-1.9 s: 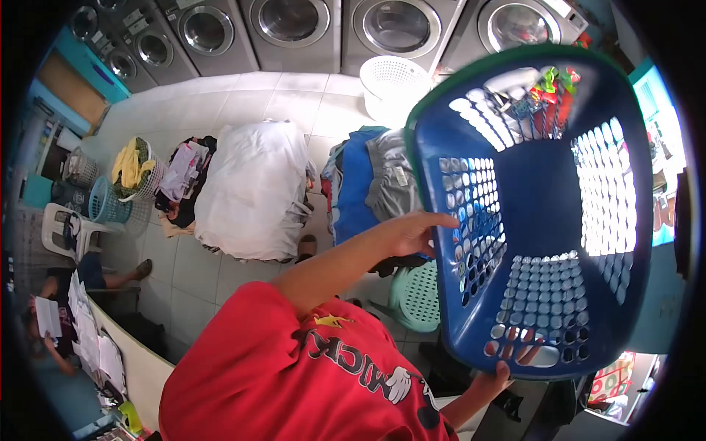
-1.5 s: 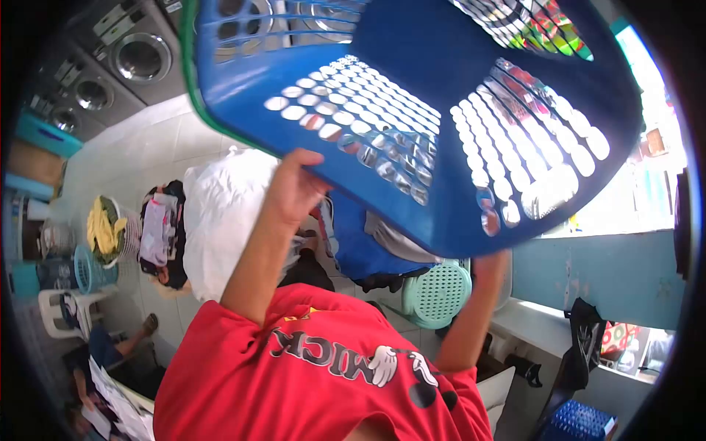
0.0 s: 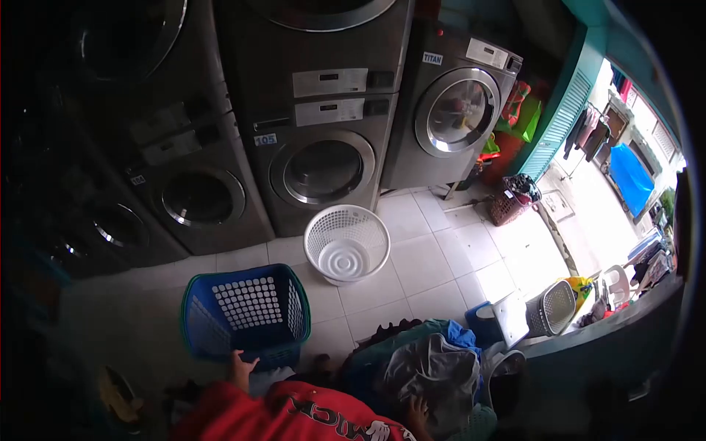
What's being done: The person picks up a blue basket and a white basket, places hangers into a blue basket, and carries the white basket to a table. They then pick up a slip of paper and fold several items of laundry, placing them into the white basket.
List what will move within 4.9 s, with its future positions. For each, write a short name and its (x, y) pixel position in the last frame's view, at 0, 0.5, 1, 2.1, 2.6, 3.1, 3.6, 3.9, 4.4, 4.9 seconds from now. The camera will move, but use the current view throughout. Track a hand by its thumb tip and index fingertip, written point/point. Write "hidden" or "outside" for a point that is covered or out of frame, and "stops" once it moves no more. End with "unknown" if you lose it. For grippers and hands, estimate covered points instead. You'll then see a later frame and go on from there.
blue laundry basket with green rim: (246, 315) (244, 307) (235, 292) (264, 255) (263, 271) (276, 262) (287, 253) (312, 246) (336, 240) (336, 233)
round white laundry basket: (346, 245) (346, 245) (346, 245) (346, 245) (346, 245) (346, 245) (358, 256) (403, 265) (430, 243) (430, 243)
left hand: (257, 359)/(239, 349) (256, 346)/(238, 337) (235, 321)/(224, 313) (283, 296)/(265, 291) (270, 298)/(266, 304) (264, 298)/(268, 301) (274, 287)/(278, 290) (303, 277)/(305, 278) (338, 267)/(335, 266) (321, 288)/(310, 291)
right hand: (403, 410)/(411, 395) (400, 410)/(414, 397) (413, 366)/(429, 367) (409, 269)/(407, 271) (371, 264)/(382, 265) (370, 269)/(378, 283) (380, 285)/(379, 291) (410, 300)/(406, 306) (403, 293)/(403, 296) (388, 311)/(389, 314)

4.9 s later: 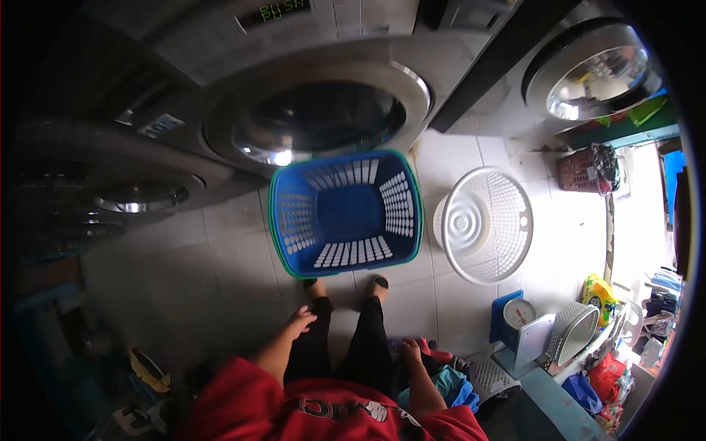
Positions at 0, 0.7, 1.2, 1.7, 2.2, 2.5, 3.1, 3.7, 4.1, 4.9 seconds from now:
round white laundry basket: (483, 225) (483, 225) (483, 225) (483, 225) (483, 225) (483, 225) (483, 225) (483, 225) (485, 217) (560, 241)
left hand: (316, 318)/(304, 306) (319, 292)/(314, 277) (279, 321)/(281, 319) (269, 276)/(269, 264) (263, 299)/(263, 299) (314, 281)/(309, 266) (461, 317)/(453, 298) (474, 300)/(462, 279) (478, 322)/(471, 295) (512, 247)/(507, 240)
right hand: (401, 342)/(402, 338) (456, 289)/(456, 280) (453, 312)/(453, 307) (415, 302)/(416, 295) (414, 309)/(415, 305) (436, 309)/(432, 307) (512, 347)/(511, 342) (527, 301)/(522, 301) (511, 266)/(509, 272) (562, 290)/(557, 289)

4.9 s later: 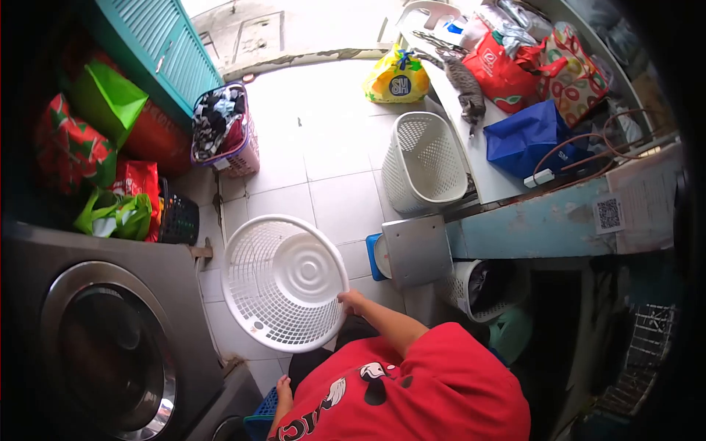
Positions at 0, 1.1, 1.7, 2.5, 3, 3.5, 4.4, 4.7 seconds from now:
round white laundry basket: (286, 283) (441, 146) (431, 161) (438, 182) (460, 189) stops
left hand: (289, 378)/(285, 374) (235, 219)/(236, 217) (304, 130)/(301, 131) (289, 84)/(289, 87) (319, 63)/(319, 66) (354, 40)/(352, 45) (419, 27)/(423, 28) (432, 34)/(436, 35)
right hand: (337, 298)/(337, 297) (445, 210)/(448, 208) (441, 212)/(443, 211) (389, 207)/(378, 211) (399, 72)/(398, 76) (423, 35)/(420, 36) (438, 47)/(437, 51) (439, 48)/(439, 50)

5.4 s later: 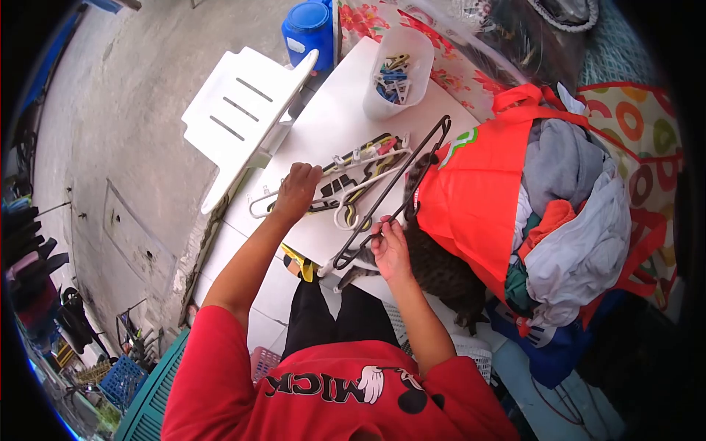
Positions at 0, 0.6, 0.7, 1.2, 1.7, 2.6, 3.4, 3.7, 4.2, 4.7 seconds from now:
bunch of clothes hangers: (355, 182) (348, 184) (353, 189) (298, 267) (214, 348) (138, 396) (103, 379) (105, 382) (110, 382) (84, 402)
left hand: (316, 183)/(319, 174) (330, 200)/(318, 179) (332, 206)/(320, 187) (292, 281)/(297, 283) (229, 353)/(235, 346) (151, 399)/(153, 395) (116, 385)/(115, 398) (108, 386)/(107, 391) (100, 379)/(100, 383) (104, 398)/(104, 401)
right hand: (388, 223)/(385, 220) (330, 216)/(328, 220) (332, 219)/(332, 222) (307, 294)/(303, 291) (247, 370)/(247, 364) (144, 395)/(146, 387) (99, 363)/(98, 364) (102, 368)/(103, 371) (105, 363)/(106, 365) (78, 407)/(81, 409)

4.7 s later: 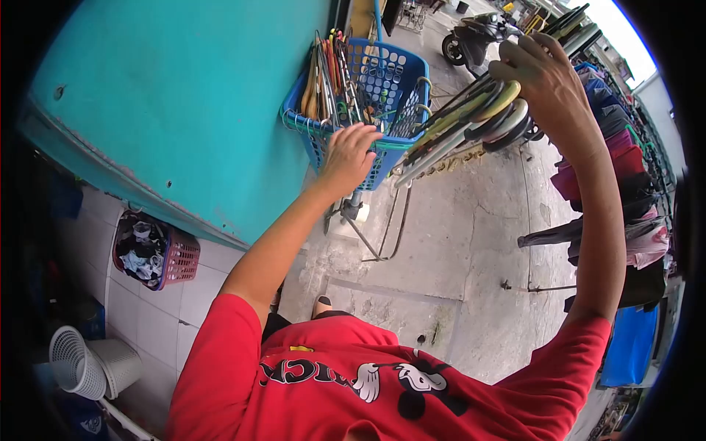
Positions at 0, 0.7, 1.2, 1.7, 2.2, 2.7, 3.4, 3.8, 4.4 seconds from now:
round white laundry basket: (77, 363) (77, 363) (77, 363) (77, 363) (77, 363) (77, 363) (89, 366) (72, 354) (42, 263)
bunch of clothes hangers: (463, 123) (377, 94) (345, 79) hidden hidden hidden hidden hidden hidden
left hand: (369, 151)/(371, 133) (285, 208)/(287, 196) (249, 352)/(244, 346) (220, 387)/(222, 385) (187, 413)/(188, 411) (141, 387)/(147, 387) (86, 382)/(90, 389) (63, 372)/(64, 377) (24, 295)/(24, 297)
right hand: (518, 78)/(503, 68) (372, 114)/(366, 109) (359, 114)/(345, 98) (293, 212)/(290, 199) (161, 294)/(163, 289) (147, 276)/(152, 274) (95, 269)/(99, 268) (89, 238)/(93, 238) (29, 229)/(34, 230)

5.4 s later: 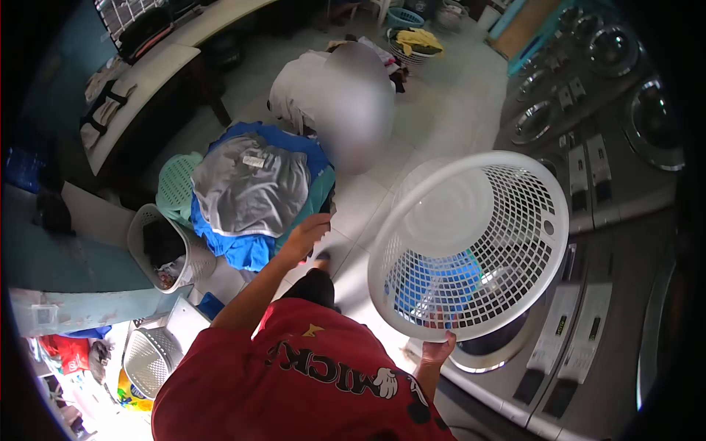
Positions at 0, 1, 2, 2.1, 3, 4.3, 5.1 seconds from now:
round white laundry basket: (468, 245) (469, 69) (413, 24) (404, 22) (306, 13) (277, 61) (277, 61)
slip of paper: (253, 161) (260, 141) hidden hidden hidden hidden hidden
mint green plastic stool: (179, 187) (179, 187) (179, 187) (179, 187) (179, 187) (181, 185) (206, 143)
left hand: (326, 228)/(329, 220) (281, 168)/(279, 166) (275, 167)/(274, 174) (271, 164)/(270, 171) (210, 129)/(210, 135) (205, 160)/(204, 165) (228, 119)/(228, 124)
right hand: (449, 332)/(457, 313) (472, 107)/(467, 104) (408, 45)/(407, 48) (400, 42)/(400, 46) (304, 25)/(305, 28) (275, 83)/(280, 83) (282, 81)/(286, 84)

